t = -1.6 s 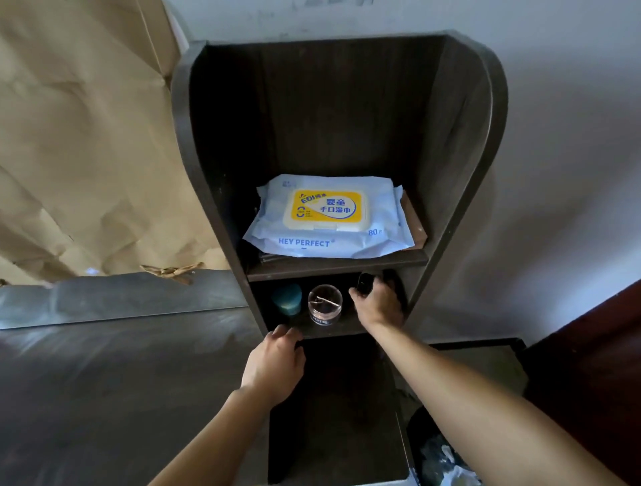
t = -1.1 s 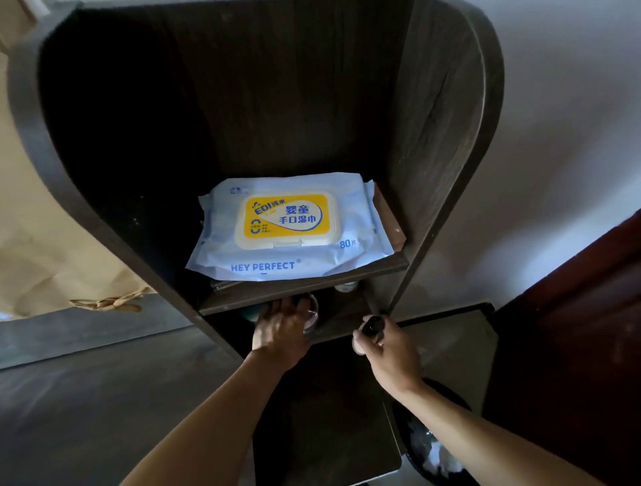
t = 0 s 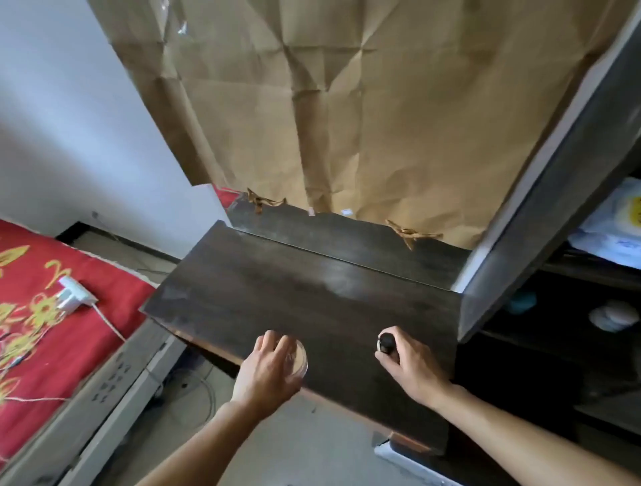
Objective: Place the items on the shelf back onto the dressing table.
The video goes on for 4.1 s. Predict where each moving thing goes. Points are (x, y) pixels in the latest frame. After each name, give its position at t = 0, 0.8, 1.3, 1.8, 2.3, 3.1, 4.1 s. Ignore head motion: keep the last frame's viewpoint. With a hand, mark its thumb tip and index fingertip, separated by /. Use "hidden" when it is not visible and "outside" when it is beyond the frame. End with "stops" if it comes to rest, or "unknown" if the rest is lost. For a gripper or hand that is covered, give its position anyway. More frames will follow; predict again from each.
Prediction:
round clear powder jar: (295, 360) (200, 270) (224, 240) (228, 235) stops
foundation bottle with black cap: (386, 345) (264, 262) (252, 237) (245, 235) stops
small white jar: (613, 317) (613, 317) (613, 317) (613, 317) (613, 317) (613, 317) (601, 338)
left hand: (301, 376)/(294, 348) (201, 279)/(199, 263) (222, 243)/(223, 231) (216, 244)/(225, 229) (270, 272)/(280, 270) (494, 376)/(500, 372) (530, 342)/(529, 321)
right hand: (376, 354)/(381, 344) (250, 262)/(256, 257) (238, 234)/(246, 231) (235, 233)/(252, 225) (309, 295)/(320, 291) (565, 424)/(585, 418) (599, 349)/(598, 322)

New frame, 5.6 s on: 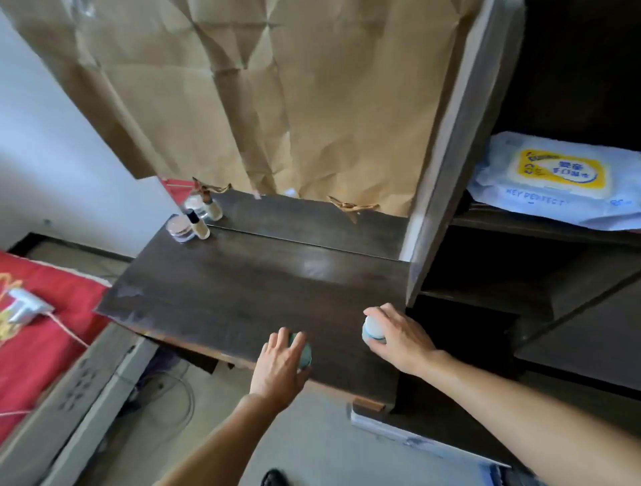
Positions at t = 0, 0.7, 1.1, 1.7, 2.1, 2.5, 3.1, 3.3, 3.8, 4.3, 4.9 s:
teal jar: (302, 354) (186, 289) (205, 245) (220, 235) stops
small white jar: (374, 329) (252, 273) (243, 246) stops
blue wet wipes pack: (561, 180) (561, 180) (561, 180) (561, 180) (561, 180) (561, 180) (561, 180) (561, 180) (559, 177) (553, 184) (541, 274)
left hand: (309, 372)/(306, 342) (189, 298)/(189, 279) (208, 251)/(213, 233) (217, 245)/(225, 226) (222, 253)/(223, 244) (278, 309)/(278, 301) (485, 243)/(498, 227) (519, 221)/(537, 192) (512, 214)/(531, 197) (507, 208)/(498, 216) (469, 242)/(469, 250)
right hand: (366, 336)/(365, 312) (247, 280)/(254, 262) (238, 252)/(245, 236) (231, 245)/(245, 229) (264, 266)/(282, 254) (323, 324)/(347, 310) (539, 301)/(578, 283) (631, 238)/outside (566, 151)/(596, 136) (580, 141)/(586, 152) outside/(632, 275)

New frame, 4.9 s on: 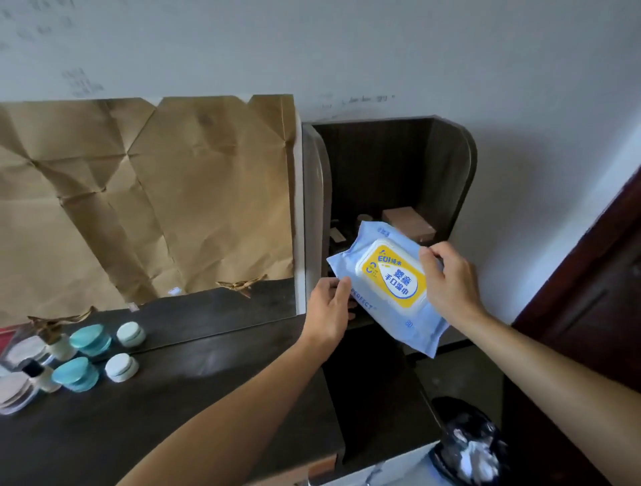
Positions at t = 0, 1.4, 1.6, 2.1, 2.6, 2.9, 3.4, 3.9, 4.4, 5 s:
blue wet wipes pack: (393, 284) (297, 411) (294, 402) stops
black rectangular compact with clear lid: (339, 234) (339, 234) (339, 234) (335, 230) (346, 255) (341, 284) (188, 391) (135, 381) (152, 369) (150, 370)
small square pink compact: hidden (379, 234) (379, 234) (379, 234) (381, 236) (380, 257) (265, 359) (196, 368) (190, 352) (189, 353)
left hand: (347, 279)/(348, 285) (296, 359)/(298, 346) (327, 321)/(334, 307) (374, 257)/(348, 226) (353, 275)/(356, 259) (329, 304)/(342, 282) (182, 407)/(187, 390) (123, 405)/(137, 393) (147, 388)/(156, 379) (159, 394)/(162, 388)
right hand: (425, 248)/(429, 267) (340, 334)/(343, 330) (379, 283)/(381, 280) (384, 230)/(384, 209) (381, 247)/(377, 228) (382, 271)/(376, 251) (263, 376)/(262, 356) (188, 382)/(199, 365) (192, 369)/(192, 353) (221, 362)/(222, 348)

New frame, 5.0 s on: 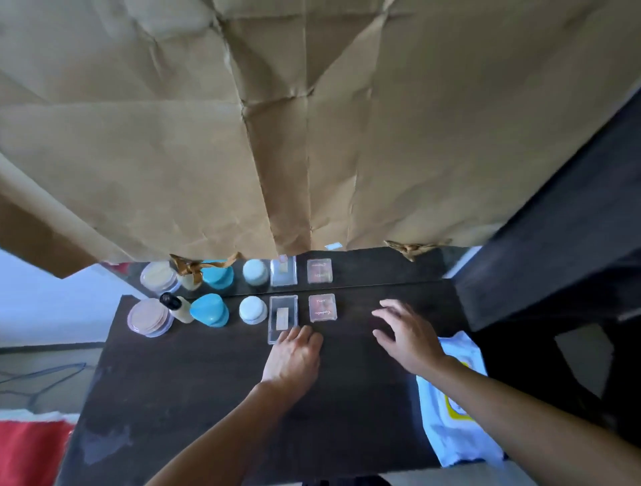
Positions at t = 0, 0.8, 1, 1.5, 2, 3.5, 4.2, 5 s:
pink rectangular box: outside outside outside outside outside (370, 307) stops
small round red pot: outside outside outside outside hidden (311, 370) (324, 355) (337, 339)
left hand: (313, 361)/(315, 355) outside outside outside outside (312, 388)/(312, 370) (328, 353)/(329, 340) (441, 430)/(432, 398)
right hand: (377, 335)/(376, 318) outside outside outside outside (362, 326)/(373, 304) (429, 349)/(429, 329) (470, 403)/(463, 373)

